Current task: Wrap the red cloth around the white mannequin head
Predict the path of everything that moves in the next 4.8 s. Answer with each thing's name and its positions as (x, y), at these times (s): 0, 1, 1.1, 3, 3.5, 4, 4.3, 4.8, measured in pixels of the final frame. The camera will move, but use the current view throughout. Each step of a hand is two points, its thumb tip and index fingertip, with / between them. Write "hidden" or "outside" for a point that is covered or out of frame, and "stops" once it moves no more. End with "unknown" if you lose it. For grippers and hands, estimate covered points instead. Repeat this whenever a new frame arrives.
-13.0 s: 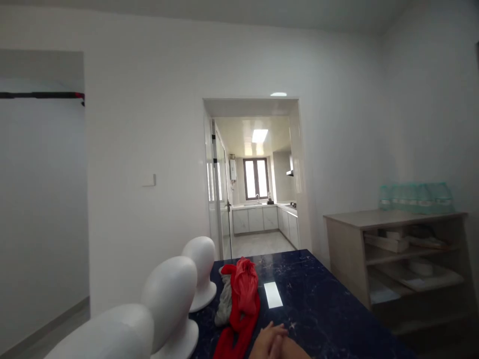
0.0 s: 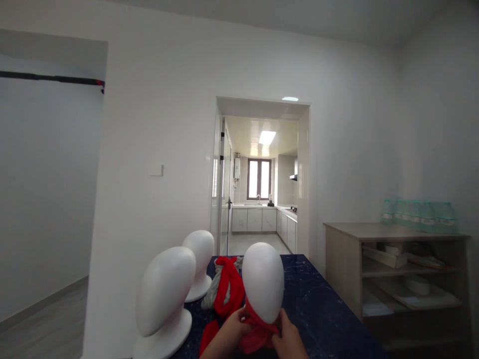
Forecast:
red cloth: (259, 332) (260, 328) (260, 330) (266, 328) (268, 328) (271, 327) (283, 325) (287, 322)
left hand: (256, 333)/(258, 315) (263, 348)/(266, 317) (262, 340)/(264, 317) unknown
right hand: (274, 339)/(267, 312) (267, 339)/(263, 323) (268, 340)/(262, 326) (279, 325)/(287, 342) unknown

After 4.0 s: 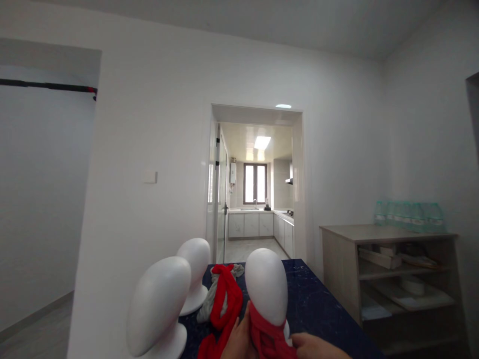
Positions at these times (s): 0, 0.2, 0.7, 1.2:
red cloth: (269, 338) (282, 335) (286, 331) (311, 335)
left hand: (263, 350)/(256, 299) outside/(254, 300) outside/(254, 304) (256, 358)/(257, 313)
right hand: outside/(287, 357) (322, 337)/(318, 347) (314, 325)/(302, 311) (265, 334)/(270, 309)

